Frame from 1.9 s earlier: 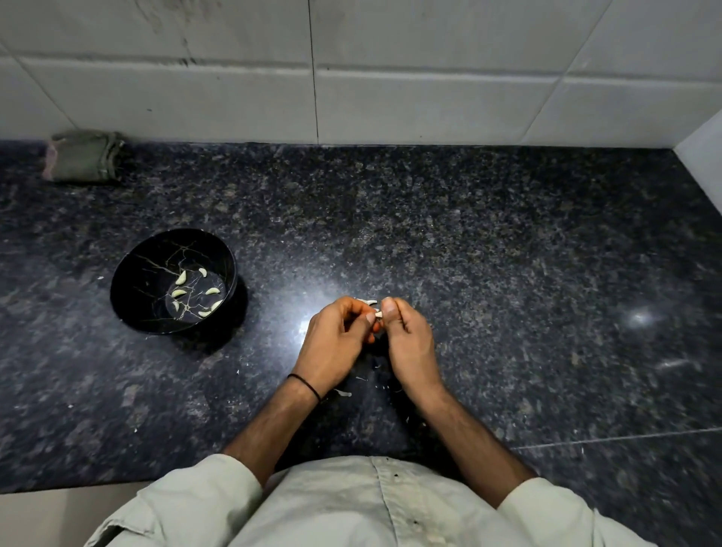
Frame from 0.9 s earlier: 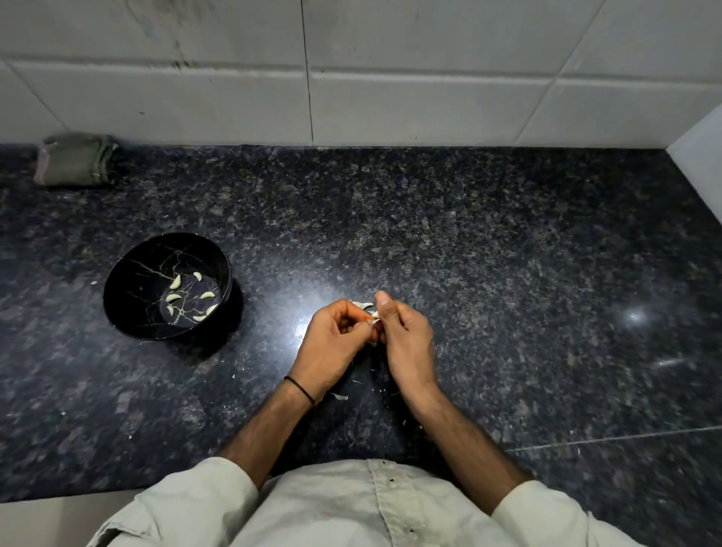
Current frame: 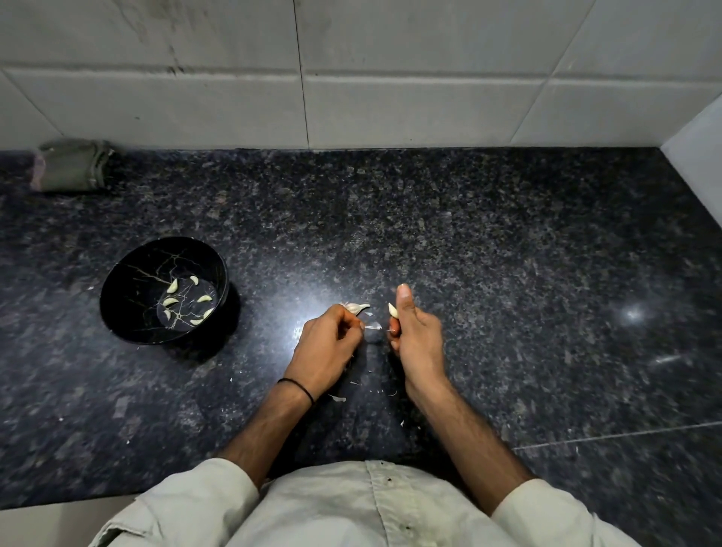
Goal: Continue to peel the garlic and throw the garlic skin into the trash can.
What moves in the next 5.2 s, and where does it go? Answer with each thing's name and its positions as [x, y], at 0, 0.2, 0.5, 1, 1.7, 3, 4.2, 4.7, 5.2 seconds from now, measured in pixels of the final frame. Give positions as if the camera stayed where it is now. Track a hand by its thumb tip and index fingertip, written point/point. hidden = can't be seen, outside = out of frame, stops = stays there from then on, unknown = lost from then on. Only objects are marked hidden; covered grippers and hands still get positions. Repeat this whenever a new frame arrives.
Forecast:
peeled garlic clove: [393, 310] [393, 311] [387, 313] [374, 316] [366, 315] [361, 310] [359, 307] [361, 311] [359, 316]
garlic skin scraps: [373, 326] [361, 334] stops
left hand: [360, 323]/[358, 330] [360, 324]/[355, 333] [368, 331]/[364, 330] [368, 313]/[373, 313] [363, 312]/[372, 300] [354, 316]/[357, 307] [357, 311]/[361, 292] [358, 315]/[360, 306] [359, 317]/[362, 310]
right hand: [402, 286]/[396, 328] [403, 284]/[396, 330] [395, 286]/[386, 338] [378, 294]/[373, 329] [374, 309]/[366, 310] [370, 317]/[368, 311] [368, 306]/[363, 306] [364, 315]/[366, 308] [364, 317]/[362, 311]

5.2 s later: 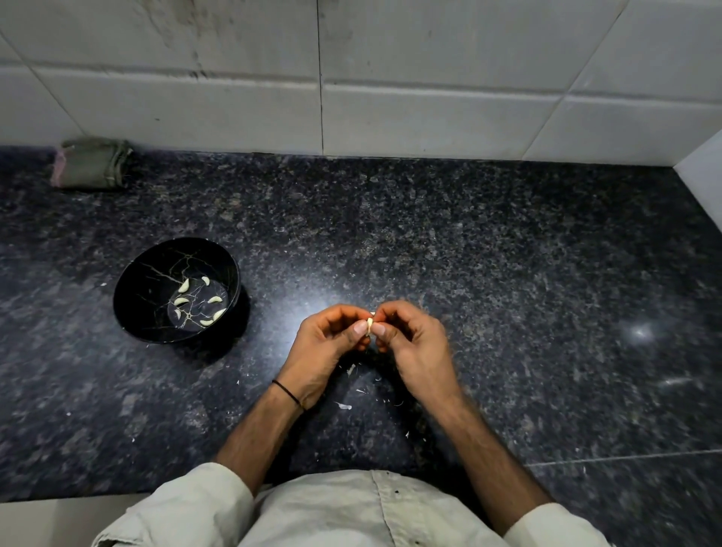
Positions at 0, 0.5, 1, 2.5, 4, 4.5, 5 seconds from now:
peeled garlic clove: [369, 325] [370, 327] [367, 326] [309, 320] stops
garlic skin scraps: hidden hidden hidden [357, 340] hidden [396, 388] hidden
left hand: [369, 325]/[372, 318] [369, 322]/[373, 318] [364, 320]/[373, 316] [316, 322]/[316, 317] [307, 364]/[312, 344] [335, 372]/[341, 361] [350, 375]/[356, 365]
right hand: [374, 325]/[373, 320] [376, 325]/[374, 323] [388, 322]/[387, 322] [402, 350]/[381, 322] [343, 403]/[334, 384] [402, 365]/[386, 359] [415, 394]/[389, 379]

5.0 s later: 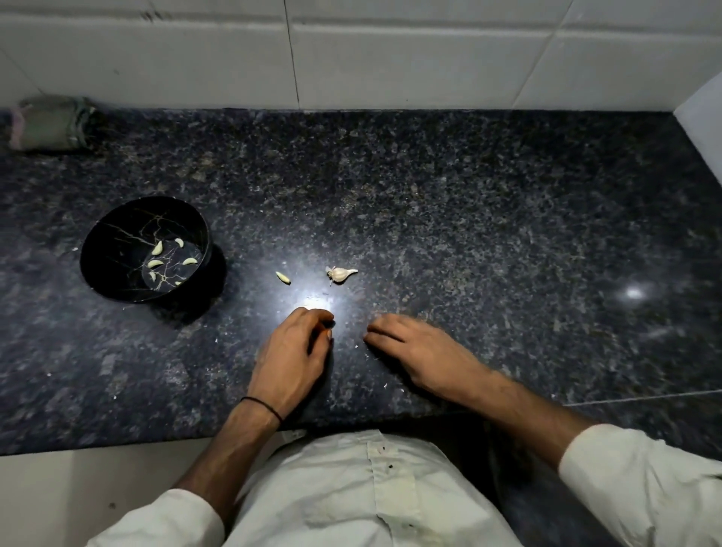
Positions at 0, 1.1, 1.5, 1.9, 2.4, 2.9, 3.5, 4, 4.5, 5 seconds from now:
bunch of garlic skins: hidden [441, 329] [459, 345] [449, 375] [455, 420] outside outside outside outside hidden
garlic skin scraps: hidden [417, 346] [421, 344] [411, 345] [397, 348] outside outside outside outside outside
left hand: [327, 330]/[333, 321] [373, 345]/[381, 336] [420, 349]/[429, 334] [422, 336]/[420, 337] [393, 343]/[388, 351] outside outside outside outside outside
right hand: [392, 347]/[368, 334] [441, 333]/[440, 321] [457, 350]/[461, 338] [446, 376]/[455, 368] [447, 422]/[459, 409] outside outside outside outside outside

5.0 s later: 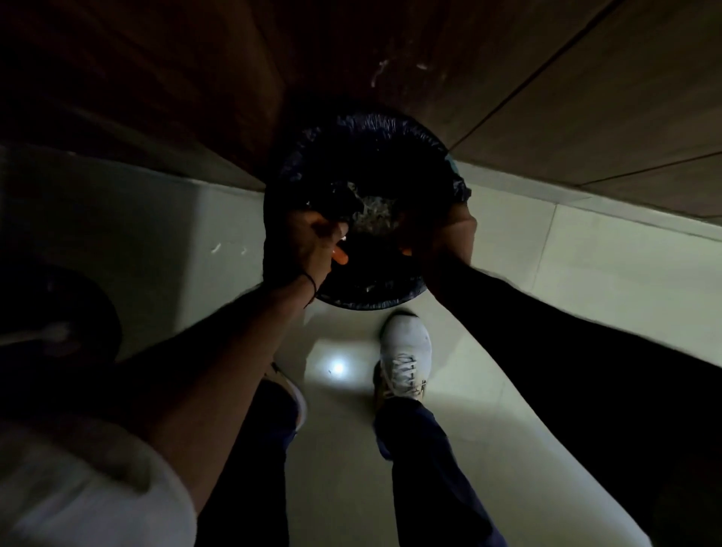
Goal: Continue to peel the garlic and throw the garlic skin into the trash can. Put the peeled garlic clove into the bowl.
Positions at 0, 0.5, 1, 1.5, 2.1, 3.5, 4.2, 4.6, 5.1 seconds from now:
left hand: [343, 224]/[342, 237] [333, 220]/[340, 216] [345, 243]/[345, 219] unknown
right hand: [406, 219]/[419, 221] [411, 216]/[417, 221] [396, 209]/[398, 205] unknown

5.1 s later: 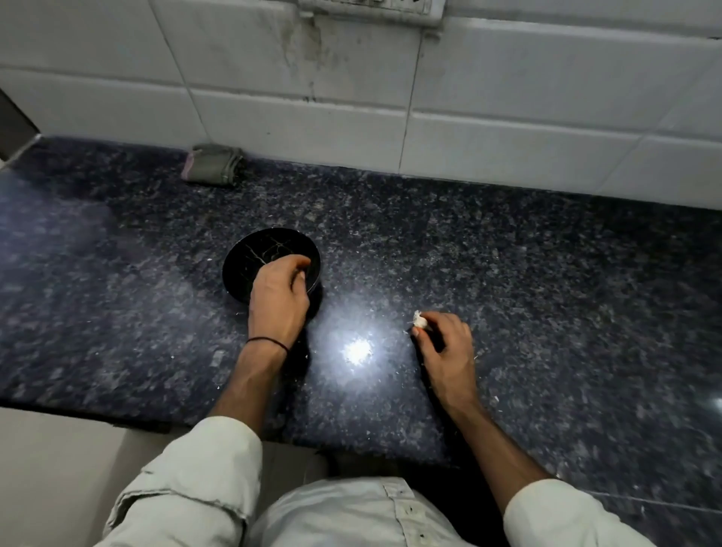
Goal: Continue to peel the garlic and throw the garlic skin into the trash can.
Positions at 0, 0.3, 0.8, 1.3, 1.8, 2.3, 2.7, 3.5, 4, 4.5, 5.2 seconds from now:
partial garlic bulb: [420, 321] [415, 325] [422, 333] [428, 329] [431, 332] [414, 314] [395, 309] stops
left hand: [297, 274]/[306, 262] [400, 326]/[407, 320] [411, 334]/[420, 324] [422, 337]/[426, 324] [419, 332]/[434, 325] [418, 320]/[417, 314] [425, 334]/[433, 332] [424, 343]/[427, 348] [421, 343]/[425, 347] [418, 342]/[423, 347] [418, 335]/[421, 338]
right hand: [416, 330]/[419, 317] [411, 332]/[416, 327] [426, 334]/[421, 332] [424, 336]/[421, 336] [441, 333]/[431, 342] [435, 336]/[428, 340] [442, 337]/[438, 338] [441, 347]/[434, 350] [440, 349]/[432, 353] [435, 348]/[430, 354] [433, 339]/[436, 346]

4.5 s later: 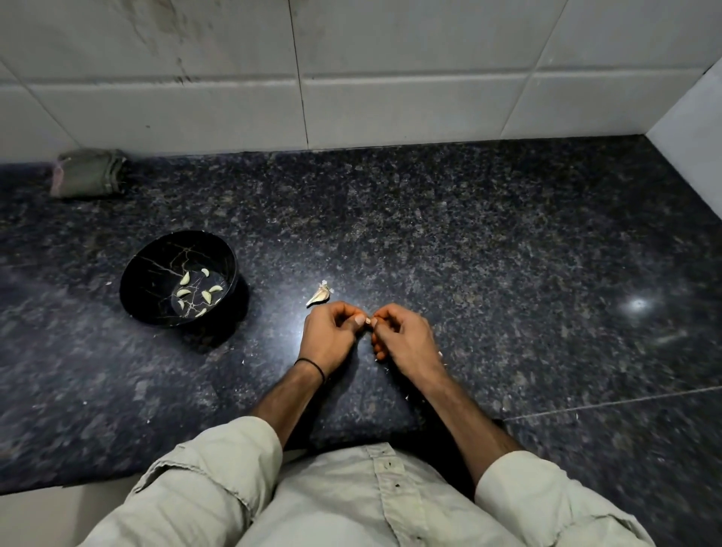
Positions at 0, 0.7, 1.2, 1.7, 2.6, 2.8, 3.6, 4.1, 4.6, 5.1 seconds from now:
right hand: [376, 321]/[372, 328] [372, 312]/[376, 319] [375, 311]/[376, 314] [374, 306]/[376, 310] [374, 303]/[374, 310] [374, 303]/[374, 308] [376, 306]/[379, 310] [390, 304]/[384, 313] [371, 317]/[371, 322] [379, 310]/[376, 322]

